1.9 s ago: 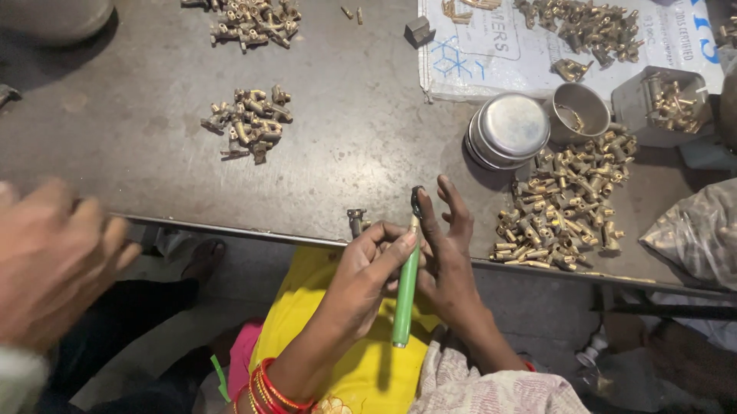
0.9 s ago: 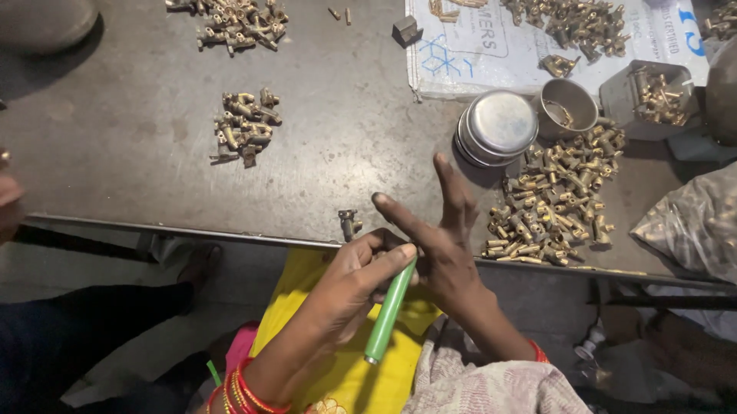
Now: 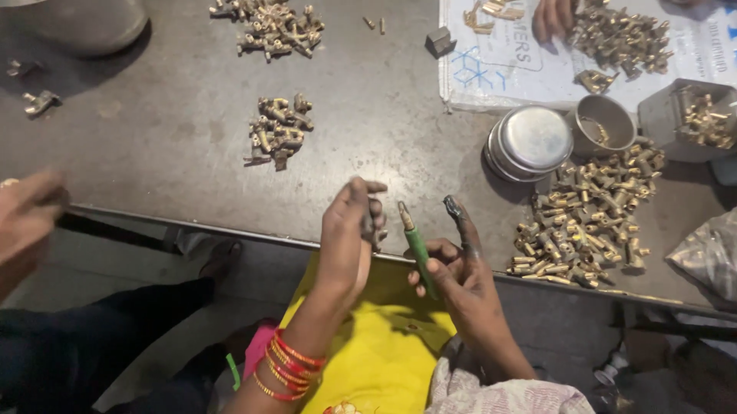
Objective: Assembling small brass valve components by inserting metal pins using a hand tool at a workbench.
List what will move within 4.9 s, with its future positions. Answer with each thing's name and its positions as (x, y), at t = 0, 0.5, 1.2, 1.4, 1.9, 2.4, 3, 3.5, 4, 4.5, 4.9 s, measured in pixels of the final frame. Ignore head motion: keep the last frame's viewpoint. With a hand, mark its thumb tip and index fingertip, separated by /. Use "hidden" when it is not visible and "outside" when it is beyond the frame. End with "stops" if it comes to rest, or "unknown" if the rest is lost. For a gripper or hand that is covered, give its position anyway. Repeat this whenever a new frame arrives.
green-handled hand tool: (420, 258) (428, 250) (427, 257) (423, 256) (429, 254) (433, 247) (493, 190) (440, 229) (425, 234) (413, 228) (416, 227)
brass valve body: (367, 222) (397, 213) (394, 215) (392, 215) (361, 195) (397, 218) (473, 124) (561, 16) stops
brass valve body: hidden hidden hidden hidden hidden hidden hidden hidden (316, 156) (373, 208) (371, 206)
left hand: (369, 187)/(384, 193) (391, 196)/(397, 183) (391, 216)/(397, 187) (382, 214)/(386, 190) (355, 202)/(351, 169) (389, 214)/(394, 193) (308, 181)/(249, 145) (259, 155)/(257, 131) (308, 150)/(312, 138) (373, 199)/(381, 189) (383, 204)/(377, 175)
right hand: (430, 262)/(456, 208) (430, 252)/(466, 191) (437, 242)/(426, 210) (442, 251)/(415, 257) (431, 260)/(465, 194) (430, 256)/(453, 196) (502, 196)/(523, 155) (442, 231)/(462, 188) (427, 241)/(444, 192) (408, 236)/(414, 181) (419, 237)/(421, 185)

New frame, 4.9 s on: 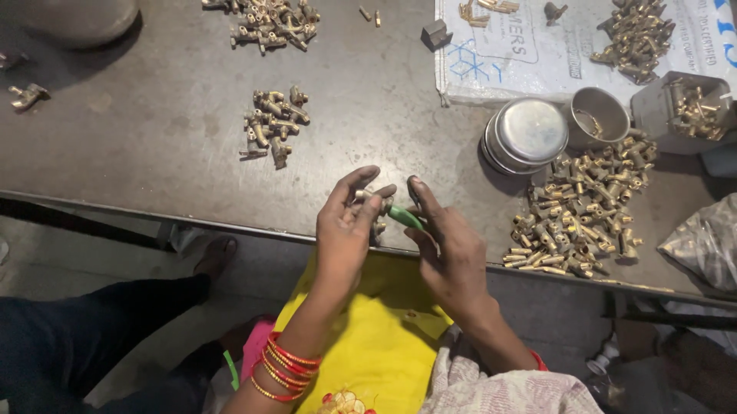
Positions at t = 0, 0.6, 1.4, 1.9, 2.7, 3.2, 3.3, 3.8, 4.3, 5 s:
green-handled hand tool: (412, 222) (427, 240) (427, 253) (417, 296) (414, 301) (412, 245) (417, 245) (417, 253) (431, 250) (431, 245)
brass valve body: (367, 201) (295, 231) (382, 238) hidden hidden (380, 230) (379, 229) (374, 207) (398, 203) (403, 205)
tapered brass pin: hidden (402, 210) (406, 198) (442, 237) (445, 243) (411, 187) (406, 188) (390, 217) hidden hidden
left hand: (379, 199)/(373, 170) (301, 236)/(292, 198) (414, 230)/(413, 214) (432, 246)/(438, 245) (434, 247)/(437, 253) (412, 211)/(413, 202) (410, 213)/(407, 205) (360, 165)/(378, 161) (391, 192)/(394, 170) (395, 200)/(400, 172)
right hand: (415, 232)/(417, 179) (436, 234)/(443, 194) (435, 246)/(443, 193) (408, 248)/(459, 167) (412, 229)/(412, 190) (429, 244)/(438, 200) (425, 245)/(423, 221) (426, 261)/(445, 204) (438, 243)/(445, 192) (448, 243)/(421, 247)

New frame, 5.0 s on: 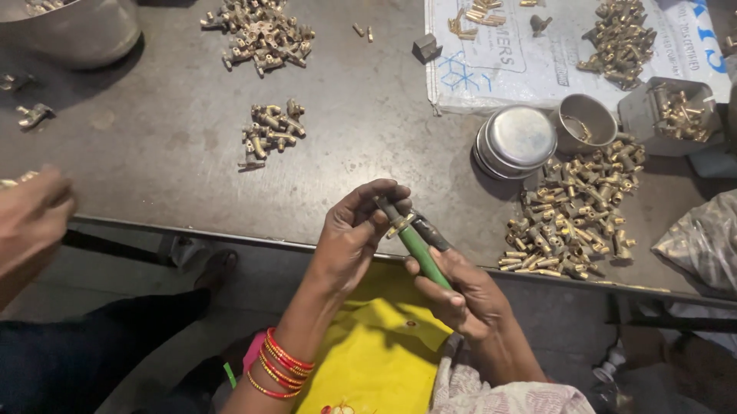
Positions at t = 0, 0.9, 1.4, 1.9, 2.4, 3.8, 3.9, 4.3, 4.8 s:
green-handled hand tool: (423, 255) (417, 256) (473, 207) (422, 233) (412, 243) (411, 255) (406, 257) (399, 298) (406, 312)
brass valve body: (394, 216) (383, 226) (487, 68) hidden hidden hidden hidden hidden hidden
brass valve body: hidden hidden hidden (344, 151) (375, 202) (344, 241) hidden hidden hidden
tapered brass pin: hidden hidden hidden hidden hidden (384, 223) (380, 220) (417, 231) (425, 244)
left hand: (385, 212)/(390, 184) (381, 224)/(385, 205) (275, 146)/(273, 120) (329, 164)/(327, 158) (371, 212)/(362, 183) (362, 240)/(370, 223) (381, 240)/(387, 225) (405, 253)/(413, 249) (413, 262)/(420, 262)
right hand: (440, 253)/(414, 257) (421, 260)/(431, 205) (485, 202)/(503, 164) (427, 242)/(443, 193) (413, 250)/(427, 196) (415, 259)/(434, 203) (411, 261)/(429, 204) (408, 267)/(439, 187) (395, 269)/(435, 197)

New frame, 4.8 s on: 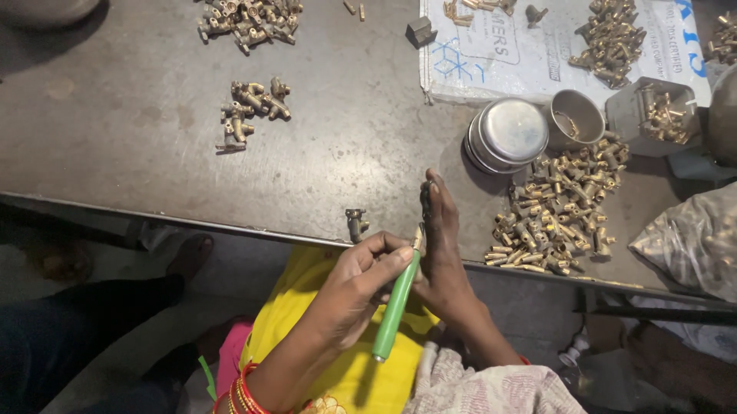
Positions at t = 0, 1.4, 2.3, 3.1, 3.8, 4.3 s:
green-handled hand tool: (396, 305) (386, 260) (410, 244) (412, 235) (443, 204) (409, 201)
brass valve body: hidden (346, 209) (380, 197) (384, 202) (482, 38) hidden
tapered brass pin: (418, 236) (358, 223) hidden hidden hidden hidden
left hand: (405, 253)/(411, 254) (322, 169)/(345, 167) (375, 194)/(383, 169) (381, 198)/(389, 178) (279, 104)/(266, 96) (335, 153)/(345, 139)
right hand: (385, 260)/(432, 187) (395, 270)/(412, 206) (418, 232)/(418, 188) (417, 239)/(441, 184) (449, 204)/(471, 166) (410, 209)/(426, 158)

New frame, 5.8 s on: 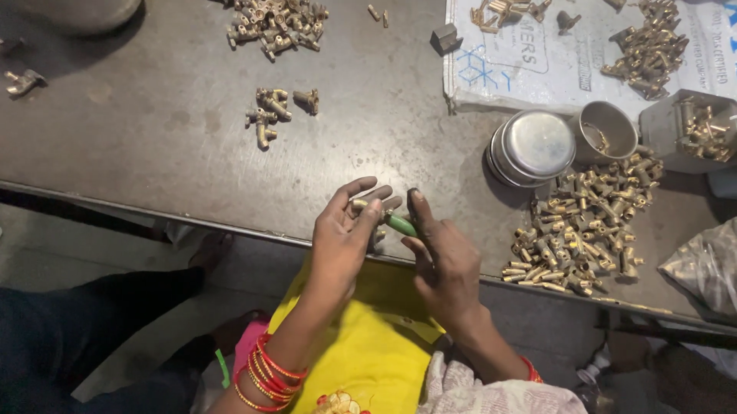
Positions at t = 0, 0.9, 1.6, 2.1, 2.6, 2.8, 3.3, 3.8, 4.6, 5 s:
green-handled hand tool: (407, 228) (415, 266) (416, 296) (411, 294) (419, 241) (411, 250) (415, 241) (426, 246) (423, 241) (490, 197)
brass valve body: (370, 208) (377, 238) hidden hidden (375, 213) (361, 193) (391, 200) (397, 198) (395, 205) (465, 105)
tapered brass pin: hidden (394, 212) (444, 229) (443, 224) (412, 189) (394, 207) hidden hidden hidden hidden
left hand: (379, 203)/(374, 181) (405, 231)/(411, 218) (430, 241)/(434, 246) (429, 239)/(433, 244) (408, 203)/(398, 203) (349, 158)/(369, 165) (383, 183)/(391, 168) (393, 196)/(403, 169) (394, 205)/(400, 187) (332, 153)/(325, 127)
right hand: (422, 246)/(423, 191) (416, 262)/(431, 202) (410, 252)/(459, 172) (421, 213)/(415, 172) (425, 242)/(446, 195) (422, 254)/(440, 201) (422, 245)/(445, 189) (434, 238)/(437, 190) (428, 246)/(450, 189) (487, 198)/(493, 169)

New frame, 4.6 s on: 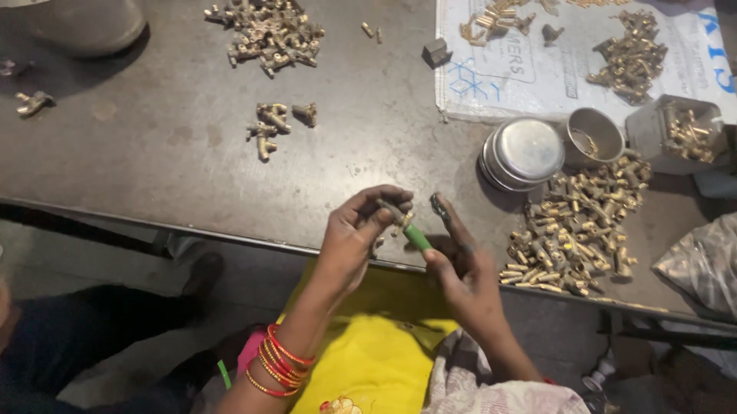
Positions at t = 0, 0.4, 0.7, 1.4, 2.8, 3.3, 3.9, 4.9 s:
green-handled hand tool: (424, 246) (488, 202) (439, 220) (400, 212) (424, 245) (405, 287) (413, 301) (421, 246)
brass valve body: (395, 213) (461, 114) (524, 19) stops
brass valve body: (304, 113) (304, 113) (309, 102) (364, 171) (348, 233) hidden hidden (367, 205)
tapered brass pin: hidden hidden hidden hidden (403, 213) (429, 223) (442, 237) (407, 194)
left hand: (394, 212)/(400, 194) (333, 163)/(326, 139) (318, 109)/(314, 100) (374, 199)/(373, 185) (359, 240)/(366, 214) (417, 242)/(422, 236) (430, 250)/(433, 252) (387, 198)/(386, 198)
right hand: (429, 251)/(448, 195) (485, 203)/(490, 175) (446, 218)/(455, 185) (399, 220)/(418, 165) (424, 251)/(445, 199) (415, 254)/(446, 185) (415, 243)/(466, 173) (433, 247)/(449, 200)

